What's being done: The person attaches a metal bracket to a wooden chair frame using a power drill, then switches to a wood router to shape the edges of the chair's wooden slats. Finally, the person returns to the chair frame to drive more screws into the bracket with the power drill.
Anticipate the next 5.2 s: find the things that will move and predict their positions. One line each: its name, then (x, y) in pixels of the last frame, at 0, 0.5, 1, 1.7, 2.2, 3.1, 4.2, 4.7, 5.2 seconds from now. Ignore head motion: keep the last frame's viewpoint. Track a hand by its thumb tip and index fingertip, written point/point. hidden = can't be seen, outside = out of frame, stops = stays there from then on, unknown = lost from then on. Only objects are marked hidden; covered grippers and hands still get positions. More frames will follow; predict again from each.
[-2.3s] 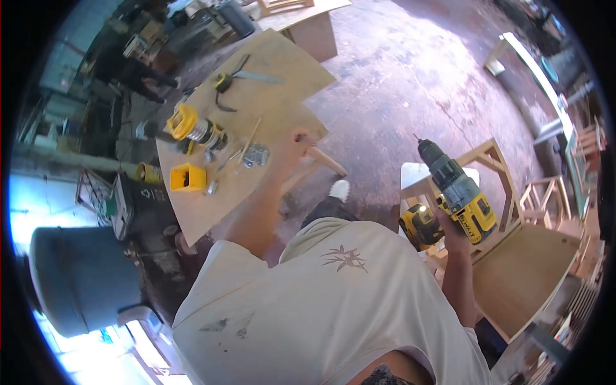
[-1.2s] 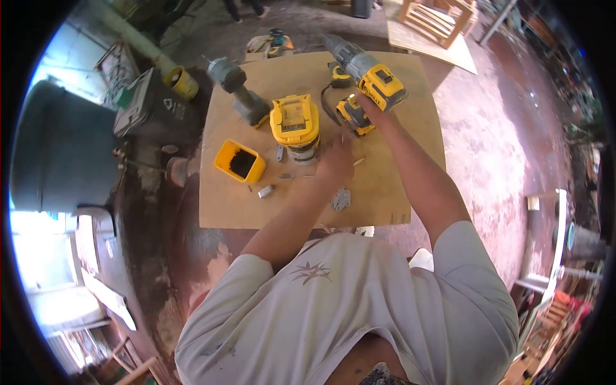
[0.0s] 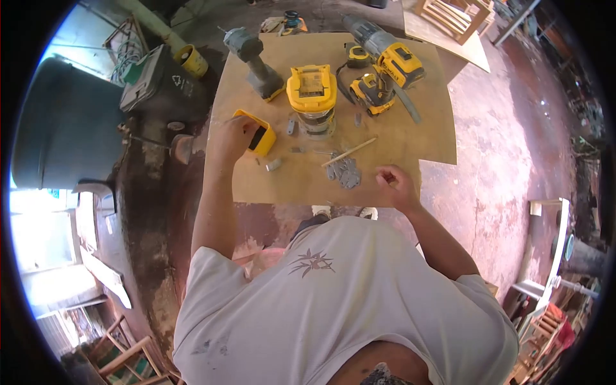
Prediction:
gray impact driver: (252, 60) (252, 60) (252, 60) (252, 60) (252, 60) (233, 59) (449, 296) (446, 306) (444, 299)
small black screw: hidden hidden hidden hidden hidden hidden (406, 236) (450, 238) (457, 210)
left hand: (255, 123)/(254, 119) (251, 139)/(253, 134) (252, 139)/(252, 138) (251, 131)/(252, 127) (253, 117)/(253, 115) (178, 151)/(184, 154) (404, 223)/(407, 227) (458, 254)/(457, 259) (359, 127)/(353, 123)
right hand: (379, 179)/(379, 170) (341, 152)/(342, 143) (354, 157)/(355, 150) (356, 126)/(360, 120) (258, 110)/(257, 94) (227, 65)/(237, 59) (426, 289)/(437, 280) (430, 297)/(438, 291) (428, 284)/(438, 274)

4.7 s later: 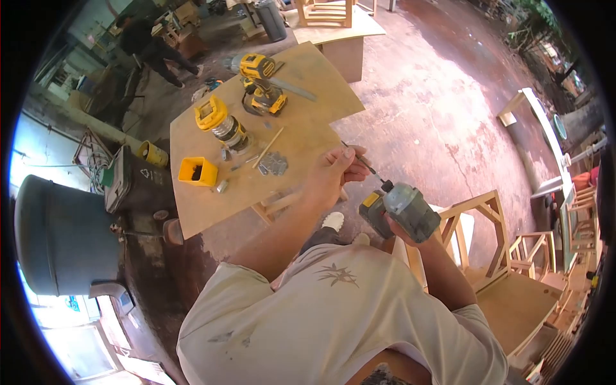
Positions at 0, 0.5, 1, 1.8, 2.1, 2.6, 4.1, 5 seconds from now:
gray impact driver: (404, 212) (402, 209) (403, 216) (479, 274) (480, 289) (461, 305) (444, 295) (438, 270)
small black screw: (346, 145) (363, 131) (374, 133) (480, 184) (500, 208) (502, 264) (476, 251) (456, 232)
left hand: (349, 147)/(360, 154) (270, 128)/(267, 128) (272, 124)/(269, 126) (299, 126)/(299, 128) (440, 196)/(437, 194) (454, 234)/(457, 233) (455, 235)/(455, 238) (455, 235)/(454, 239)
right hand: (388, 216)/(388, 204) (379, 206)/(386, 193) (388, 214)/(391, 208) (462, 264)/(465, 262) (464, 278)/(471, 271) (451, 294)/(463, 300) (433, 289)/(446, 284) (419, 268)/(434, 265)

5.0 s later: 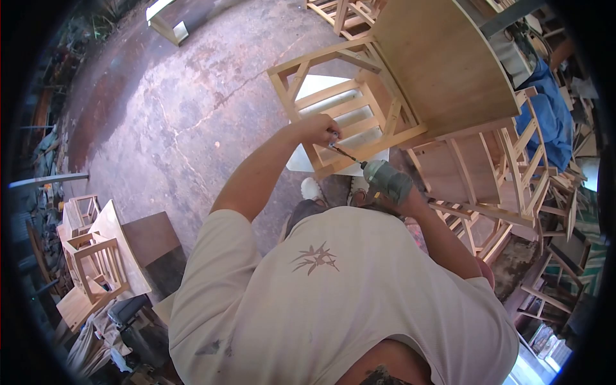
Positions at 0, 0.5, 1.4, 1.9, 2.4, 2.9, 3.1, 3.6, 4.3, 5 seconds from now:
gray impact driver: (387, 183) (384, 181) (360, 137) (358, 136) (356, 137) (361, 133) (404, 137) (414, 146) (319, 304) (316, 307)
left hand: (333, 140)/(337, 138) (333, 139)/(337, 138) (331, 141)/(328, 137) (329, 142)/(333, 136) (330, 141)/(333, 136) (325, 143)/(325, 138) (339, 160)/(330, 137) (347, 223)/(340, 219) outside (314, 378)/(313, 377)
right hand: (381, 200)/(376, 180) (378, 198)/(376, 175) (363, 152)/(361, 142) (362, 153)/(361, 143) (364, 154)/(359, 143) (368, 150)/(366, 141) (404, 154)/(395, 140) (418, 161)/(404, 147) (332, 307)/(313, 308) (328, 310)/(310, 311)

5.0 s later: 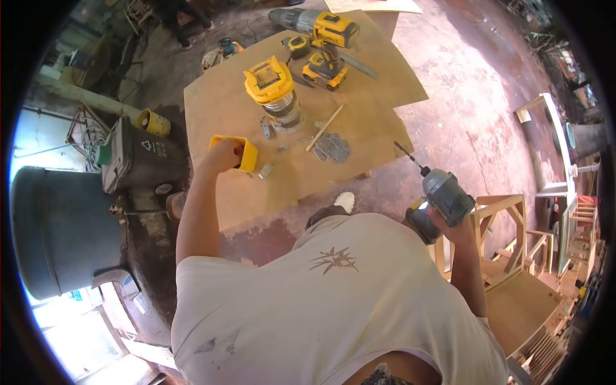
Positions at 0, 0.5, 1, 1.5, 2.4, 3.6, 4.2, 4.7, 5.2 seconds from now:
gray impact driver: (442, 202) (465, 237) (470, 242) (449, 233) (463, 239) (468, 274) (450, 337) (459, 338) (468, 324)
small metal bracket: hidden hidden hidden hidden hidden (428, 174) (488, 278) stops
small black screw: hidden hidden hidden (389, 180) (422, 185) (486, 189) (496, 292) (499, 308) (501, 302)
left hand: (241, 159)/(240, 158) (237, 156)/(238, 153) (229, 153)/(227, 154) (381, 178)/(386, 177) (427, 183)/(435, 187) (428, 175)/(424, 171) (491, 275)/(488, 273) stops
right hand: (429, 212)/(434, 195) (453, 249)/(460, 233) (458, 252)/(464, 235) (436, 247)/(434, 223) (468, 236)/(459, 218) (458, 271)/(468, 257) (449, 326)/(457, 325) (463, 325)/(468, 328) (469, 313)/(478, 316)

